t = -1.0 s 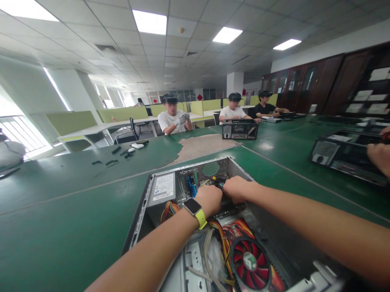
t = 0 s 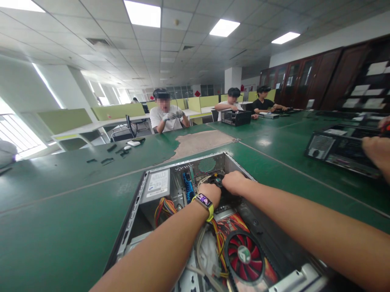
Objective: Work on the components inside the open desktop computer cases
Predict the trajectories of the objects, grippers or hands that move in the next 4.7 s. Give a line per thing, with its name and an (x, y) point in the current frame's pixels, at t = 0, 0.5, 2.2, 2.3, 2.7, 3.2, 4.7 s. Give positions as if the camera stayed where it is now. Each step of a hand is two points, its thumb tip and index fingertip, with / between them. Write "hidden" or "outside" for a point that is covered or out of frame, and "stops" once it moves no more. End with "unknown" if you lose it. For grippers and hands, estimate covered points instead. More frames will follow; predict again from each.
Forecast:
silver computer case with red fan: (204, 227) (204, 227) (170, 188) (171, 185) (165, 135) stops
black computer case with green-logo fan: (341, 152) (341, 152) (341, 152) (341, 152) (255, 153) (263, 161) (226, 214)
left hand: (215, 197)/(215, 197) (216, 197)/(215, 197) (128, 241)/(135, 224) (134, 222)/(137, 206) (153, 194)/(147, 187) (131, 213)/(131, 204) unknown

